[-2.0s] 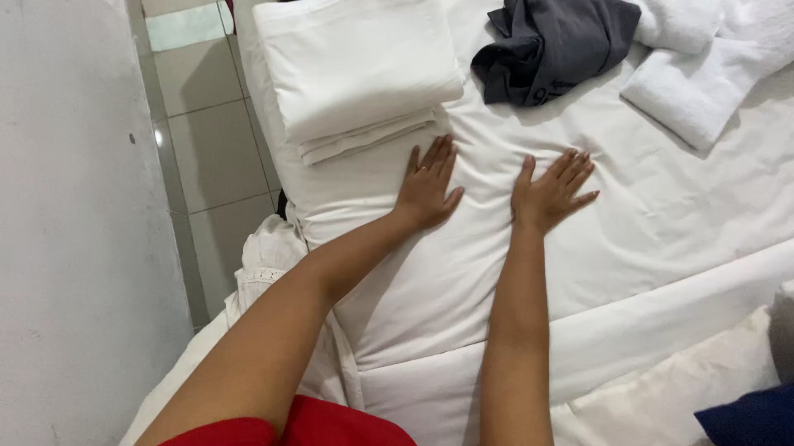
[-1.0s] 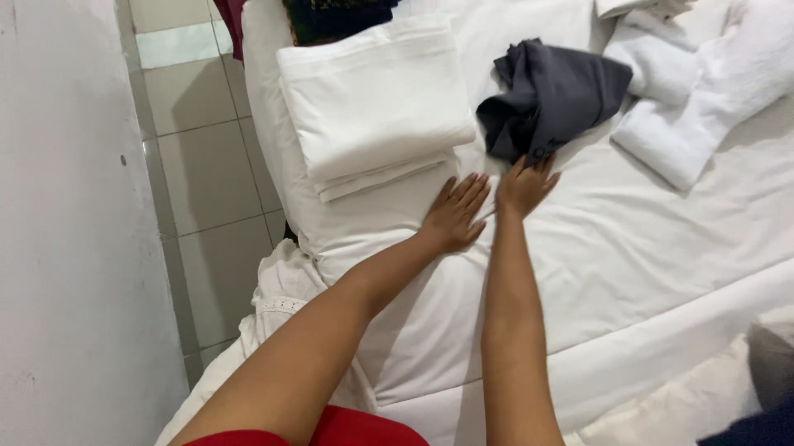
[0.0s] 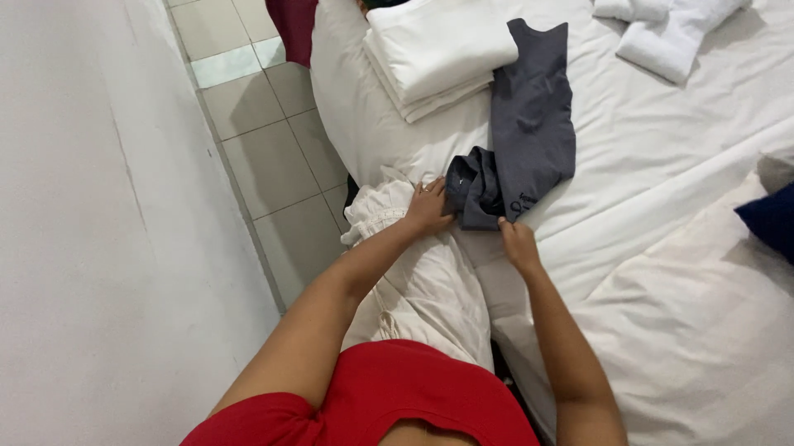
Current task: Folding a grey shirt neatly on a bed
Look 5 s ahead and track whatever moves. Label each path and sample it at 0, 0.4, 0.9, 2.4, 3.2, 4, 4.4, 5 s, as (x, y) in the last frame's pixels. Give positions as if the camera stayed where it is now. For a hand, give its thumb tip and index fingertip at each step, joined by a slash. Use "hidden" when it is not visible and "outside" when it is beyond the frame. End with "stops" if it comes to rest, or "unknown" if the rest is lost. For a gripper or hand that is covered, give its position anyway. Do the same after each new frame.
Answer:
grey shirt: (524, 142) (525, 166) (508, 185) (492, 187) (506, 220) (519, 208) (536, 137) (505, 181)
left hand: (456, 217)/(452, 184) (458, 226)/(465, 204) (444, 229)/(448, 215) (439, 224)/(443, 216) (439, 229)/(443, 220) (415, 167)/(418, 161) (416, 85)/(418, 72) (423, 188)/(423, 161)
right hand: (501, 224)/(506, 244) (517, 252)/(510, 267) (487, 215)/(477, 240) (488, 160)/(512, 158) (553, 196)/(553, 200) (626, 221)/(618, 225) (667, 210)/(667, 216) (537, 216)/(567, 203)

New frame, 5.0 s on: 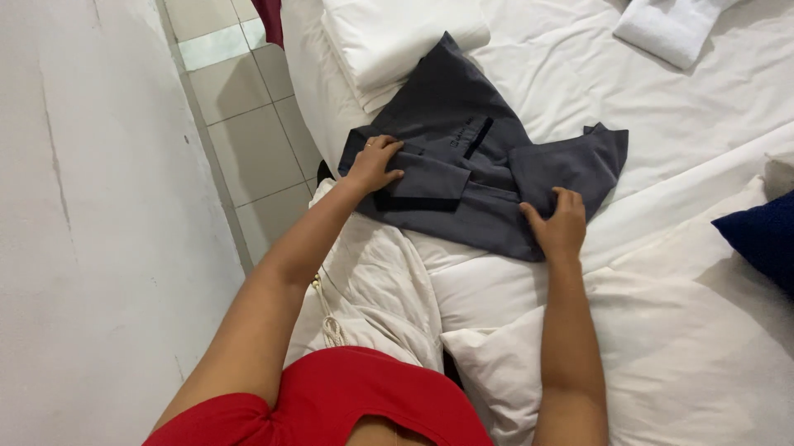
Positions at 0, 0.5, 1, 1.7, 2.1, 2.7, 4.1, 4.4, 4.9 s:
grey shirt: (481, 167) (478, 170) (497, 187) (502, 177) (502, 170) (476, 178) (505, 142) (510, 145) (485, 150)
left hand: (401, 174)/(402, 145) (399, 177)/(397, 170) (382, 215)/(382, 208) (390, 169)/(399, 161) (385, 173)/(390, 163) (354, 143)/(359, 126) (372, 149)/(355, 132) (369, 157)/(365, 159) (321, 145)/(311, 120)
right hand: (519, 205)/(553, 191) (606, 210)/(607, 209) (648, 249)/(670, 234) (576, 248)/(582, 223) (603, 227)/(604, 215) (608, 258)/(603, 232) (552, 246)/(564, 236) (531, 257)/(559, 236) (660, 263)/(639, 254)

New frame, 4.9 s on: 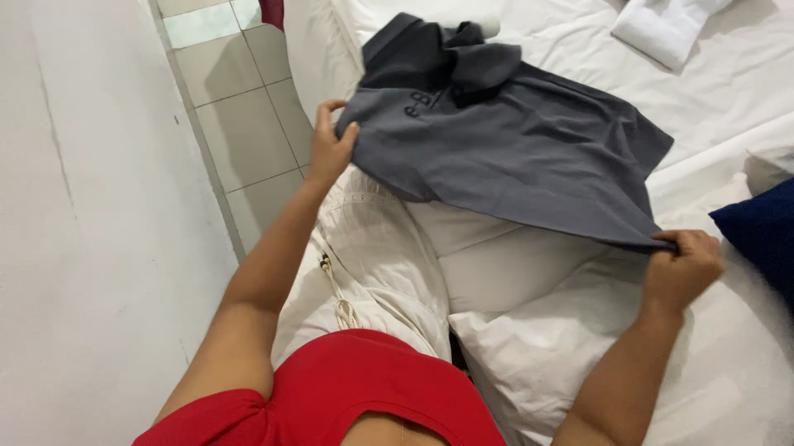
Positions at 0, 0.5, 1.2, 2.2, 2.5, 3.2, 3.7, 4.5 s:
grey shirt: (509, 139) (495, 204) (498, 204) (497, 178) (495, 182) (492, 170) (497, 176) (503, 174)
left hand: (352, 128)/(343, 103) (336, 203)/(329, 190) (439, 132)/(417, 131) (477, 159)/(485, 128) (447, 140)/(444, 108) (426, 200)/(431, 173) (413, 216)/(420, 189) (357, 237)/(379, 232)
right hand: (674, 247)/(655, 239) (624, 289)/(622, 273) (632, 152)/(640, 133) (485, 156)/(499, 125) (580, 156)/(608, 144) (504, 206)/(535, 190) (600, 291)/(621, 276) (645, 310)/(630, 284)

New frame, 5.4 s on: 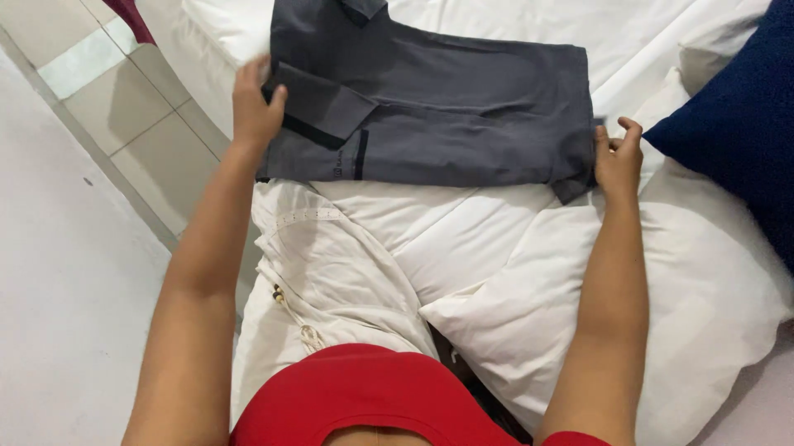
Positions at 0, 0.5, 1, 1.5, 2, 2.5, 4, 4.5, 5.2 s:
grey shirt: (428, 109) (426, 108) (421, 106) (422, 99) (409, 108) (415, 120) (439, 106) stops
left hand: (280, 89)/(268, 55) (260, 149)/(258, 147) (264, 148)/(260, 150) (249, 138)/(248, 142) (252, 155)/(240, 156) (317, 157)/(315, 137) (321, 148)/(290, 130) (309, 137)/(296, 127) (303, 166)/(293, 145)
right hand: (600, 127)/(621, 120) (582, 159)/(600, 165) (592, 150)/(595, 161) (626, 136)/(625, 137) (600, 163)/(629, 141) (491, 150)/(501, 127) (375, 143)/(389, 141) (381, 128)/(392, 135) (383, 137)/(403, 116)

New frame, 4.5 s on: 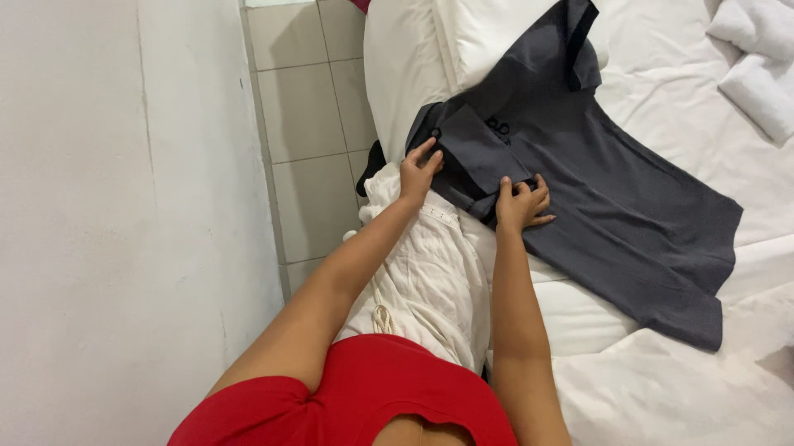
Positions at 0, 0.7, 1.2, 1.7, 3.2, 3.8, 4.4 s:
grey shirt: (577, 188) (579, 190) (565, 188) (562, 184) (550, 190) (557, 174) (551, 169)
left hand: (440, 153)/(433, 139) (423, 175)/(426, 154) (477, 187)/(481, 156) (483, 189)/(486, 160) (561, 147)/(583, 123) (508, 152)/(516, 120) (429, 187)/(452, 153)
right hand: (504, 178)/(509, 188) (503, 186)/(532, 178) (479, 192)/(504, 166) (632, 222)/(662, 222) (545, 172)/(563, 144) (604, 183)/(630, 169) (601, 304)/(632, 272)

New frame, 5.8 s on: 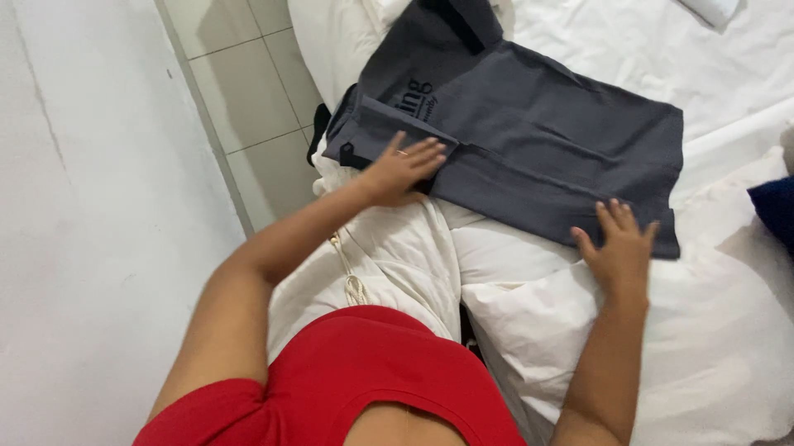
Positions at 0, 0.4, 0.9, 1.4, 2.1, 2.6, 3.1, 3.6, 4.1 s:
left hand: (425, 199)/(445, 157) (448, 192)/(458, 155) (396, 100)/(385, 70) (379, 56)/(375, 52) (460, 129)/(468, 99) (457, 126)/(462, 90) (455, 122)/(457, 87) (444, 67)/(467, 39) (449, 14)/(456, 8)
right hand: (573, 230)/(601, 205) (539, 221)/(560, 198) (543, 217)/(562, 194) (545, 216)/(565, 194) (466, 161)/(480, 131) (614, 145)/(641, 133) (470, 157)/(480, 123) (591, 118)/(612, 98) (617, 127)/(617, 110)

